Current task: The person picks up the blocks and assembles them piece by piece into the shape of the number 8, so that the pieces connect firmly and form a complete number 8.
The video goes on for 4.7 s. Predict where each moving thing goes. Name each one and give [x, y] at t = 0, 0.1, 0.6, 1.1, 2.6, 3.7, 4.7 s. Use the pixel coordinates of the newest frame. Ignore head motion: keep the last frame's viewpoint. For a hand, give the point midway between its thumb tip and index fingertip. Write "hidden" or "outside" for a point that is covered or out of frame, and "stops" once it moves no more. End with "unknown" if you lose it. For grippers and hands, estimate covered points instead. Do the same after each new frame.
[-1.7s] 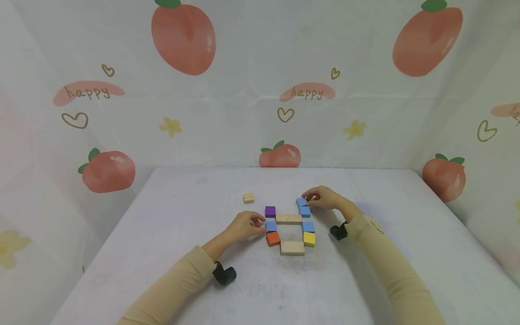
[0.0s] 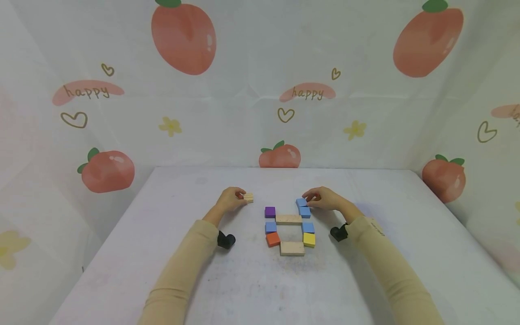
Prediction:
small natural wood block: [248, 198] [248, 198] [256, 197] [265, 198] [269, 200] stops
left hand: [243, 199] [243, 198] [253, 196] [262, 198] [265, 200] stops

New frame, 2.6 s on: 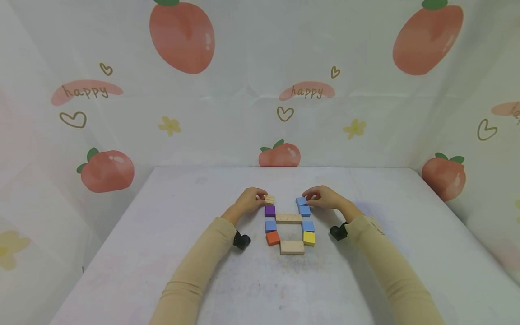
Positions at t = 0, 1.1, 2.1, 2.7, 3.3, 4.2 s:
right hand: [303, 201] [303, 202] [302, 202] [303, 202] [305, 199] [324, 194]

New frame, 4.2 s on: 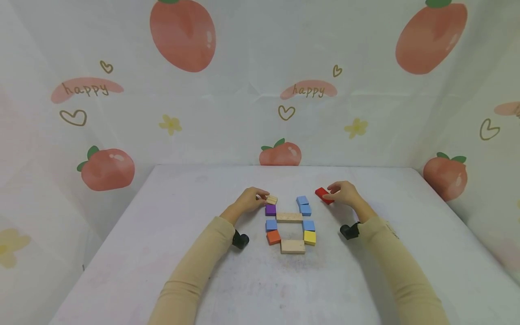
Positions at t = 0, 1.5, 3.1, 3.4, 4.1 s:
red rectangular block: [324, 195] [307, 185] [288, 190] stops
right hand: [325, 194] [307, 186] [287, 190] stops

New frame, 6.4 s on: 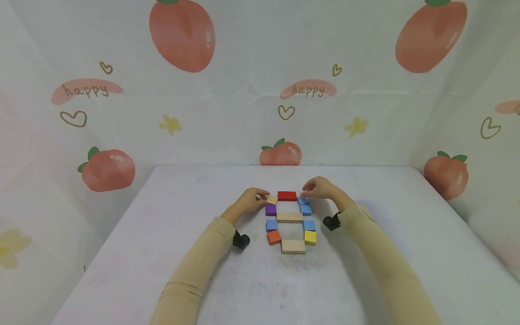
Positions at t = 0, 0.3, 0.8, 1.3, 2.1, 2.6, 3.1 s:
right hand: [301, 194] [301, 197] [300, 199] [297, 197] [290, 196] [289, 195] unknown

